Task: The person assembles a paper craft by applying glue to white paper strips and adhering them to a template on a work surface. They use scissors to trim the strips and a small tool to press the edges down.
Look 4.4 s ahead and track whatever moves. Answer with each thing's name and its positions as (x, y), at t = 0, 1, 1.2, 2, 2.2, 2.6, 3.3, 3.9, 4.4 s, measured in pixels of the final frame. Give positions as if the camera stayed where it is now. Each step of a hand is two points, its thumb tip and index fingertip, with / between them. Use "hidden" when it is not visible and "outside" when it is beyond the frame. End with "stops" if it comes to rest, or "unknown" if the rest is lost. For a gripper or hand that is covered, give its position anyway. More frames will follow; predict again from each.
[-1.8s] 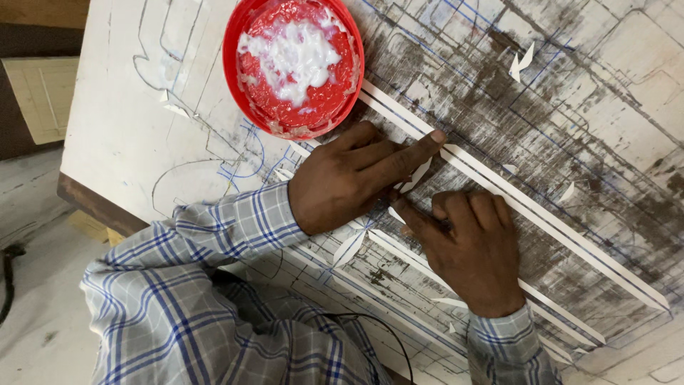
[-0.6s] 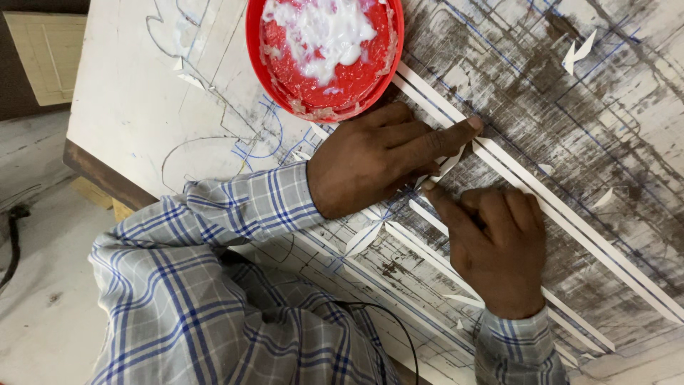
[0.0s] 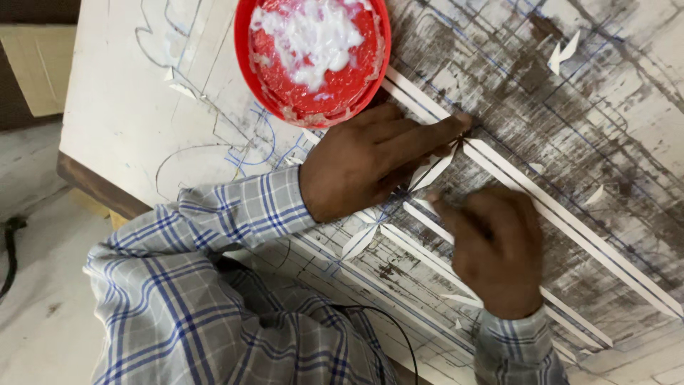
right hand: (460, 204)/(429, 191) (470, 224)/(430, 190) (471, 225)/(429, 189) (469, 215)/(430, 185) (472, 218)/(430, 185) (475, 216)/(429, 185) (468, 217)/(428, 190) (465, 216)/(426, 193) (443, 219)/(419, 199)

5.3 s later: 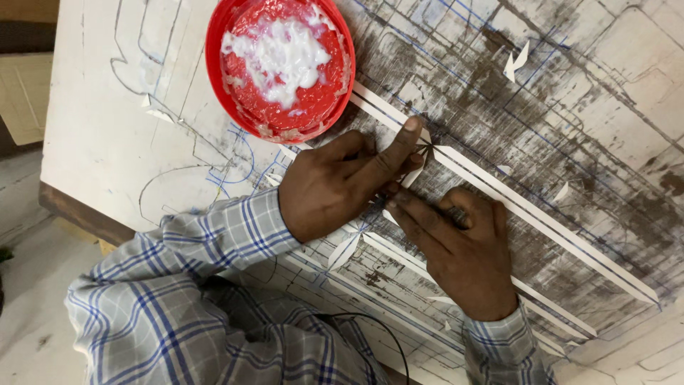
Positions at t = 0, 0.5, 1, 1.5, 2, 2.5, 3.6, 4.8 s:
red plastic lid with glue: (280, 67) (280, 67) (280, 67) (280, 67) (280, 67) (280, 67) (280, 67) (353, 368)
left hand: (393, 183)/(417, 127) (400, 180)/(414, 115) (402, 175)/(430, 128) (397, 178)/(433, 133) (410, 175)/(425, 120) (393, 160)/(409, 107) (398, 205)/(423, 140) (316, 354)/(351, 268)
right hand: (422, 226)/(399, 203) (432, 221)/(399, 203) (436, 209)/(418, 193) (440, 212)/(407, 197) (445, 222)/(404, 196) (449, 207)/(410, 191) (493, 196)/(513, 156) (372, 343)/(440, 244)

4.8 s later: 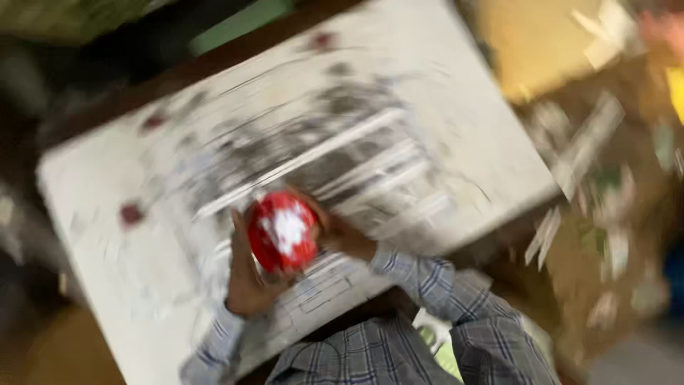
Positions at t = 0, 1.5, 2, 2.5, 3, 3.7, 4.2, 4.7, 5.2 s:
red plastic lid with glue: (283, 231) outside outside stops
left hand: (302, 265)/(233, 204) (374, 328)/(398, 294) (387, 363)/(414, 327) outside/(466, 349) outside/(515, 374) (478, 381)/(516, 348) outside/(537, 375) outside/(544, 383) (470, 382)/(495, 362)
right hand: (311, 232)/(294, 183) outside outside outside/(523, 344) outside/(578, 364) (557, 374)/(573, 328) outside/(606, 342) outside/(614, 345) outside/(510, 359)

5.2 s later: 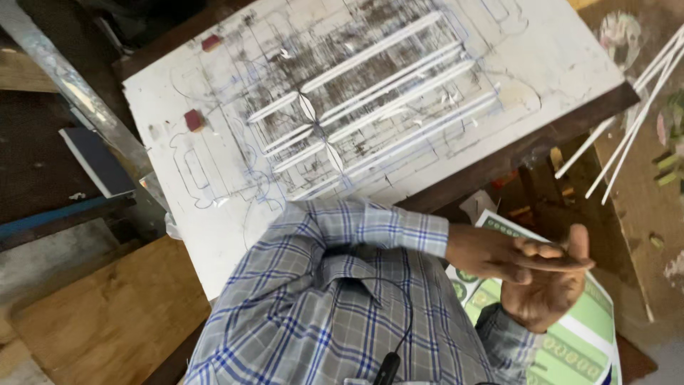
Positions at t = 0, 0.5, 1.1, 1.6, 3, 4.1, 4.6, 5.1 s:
long white paper strip: (658, 124) (658, 124) (658, 124) (658, 124) (658, 124) (658, 124) (658, 124) outside
left hand: (523, 278)/(554, 266) (476, 288)/(491, 277) (470, 282)/(480, 271) (476, 282)/(490, 258) (467, 210)/(467, 217) (473, 207)/(487, 213) (474, 205)/(485, 210) (461, 200)/(472, 204)
right hand: (568, 285)/(571, 242) (520, 280)/(511, 268) (526, 259)/(514, 241) (563, 298)/(545, 279) (572, 191)/(566, 197) (570, 148)/(583, 158) (587, 158)/(588, 158) (667, 174)/(663, 176)

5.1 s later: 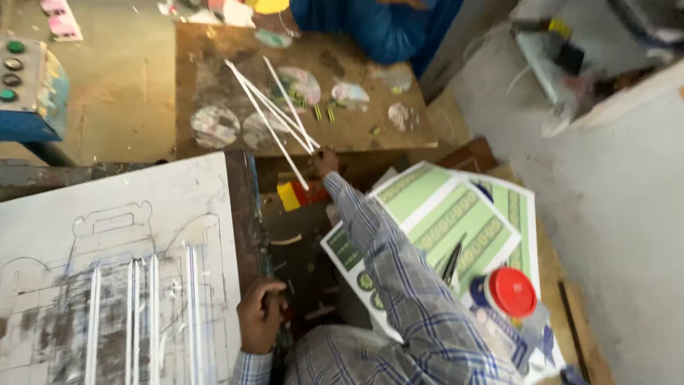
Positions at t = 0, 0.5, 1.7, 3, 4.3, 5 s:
long white paper strip: (290, 105) (164, 201) outside outside outside (69, 308)
long white paper strip: (273, 107) (273, 107) (270, 118) (237, 347) outside (29, 297)
left hand: (273, 294)/(280, 287) (259, 303)/(257, 285) outside (236, 352)/(228, 345) (163, 304)/(166, 298) (167, 274)/(165, 255)
right hand: (303, 139)/(305, 139) (270, 266)/(258, 252) (312, 159)/(312, 160) (266, 320)/(252, 319) (208, 238)/(193, 236) (198, 249)/(183, 247)

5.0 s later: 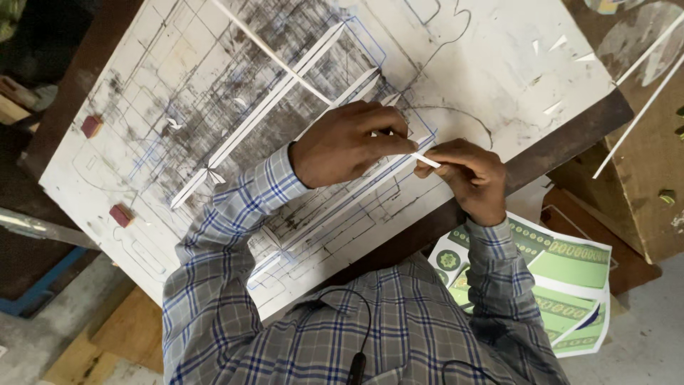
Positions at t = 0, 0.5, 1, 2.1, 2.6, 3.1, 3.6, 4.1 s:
long white paper strip: (294, 75) (305, 64) (352, 43) (342, 40) (185, 100) (271, 86) outside (328, 9)
long white paper strip: (294, 75) (305, 64) (352, 43) (342, 40) (182, 110) (271, 86) outside (328, 9)
left hand: (387, 151)/(411, 145) (396, 133)/(409, 129) (412, 112)/(415, 112) (401, 92)/(400, 79) (378, 165)/(384, 157) (398, 126)/(409, 126) (427, 100)/(447, 84) (444, 82)/(438, 90)
right hand: (432, 166)/(428, 151) (444, 150)/(437, 142) (443, 130)/(449, 124) (438, 129)/(442, 123) (397, 170)/(396, 159) (482, 203)/(462, 172) (451, 119)/(458, 117) (433, 118)/(441, 107)

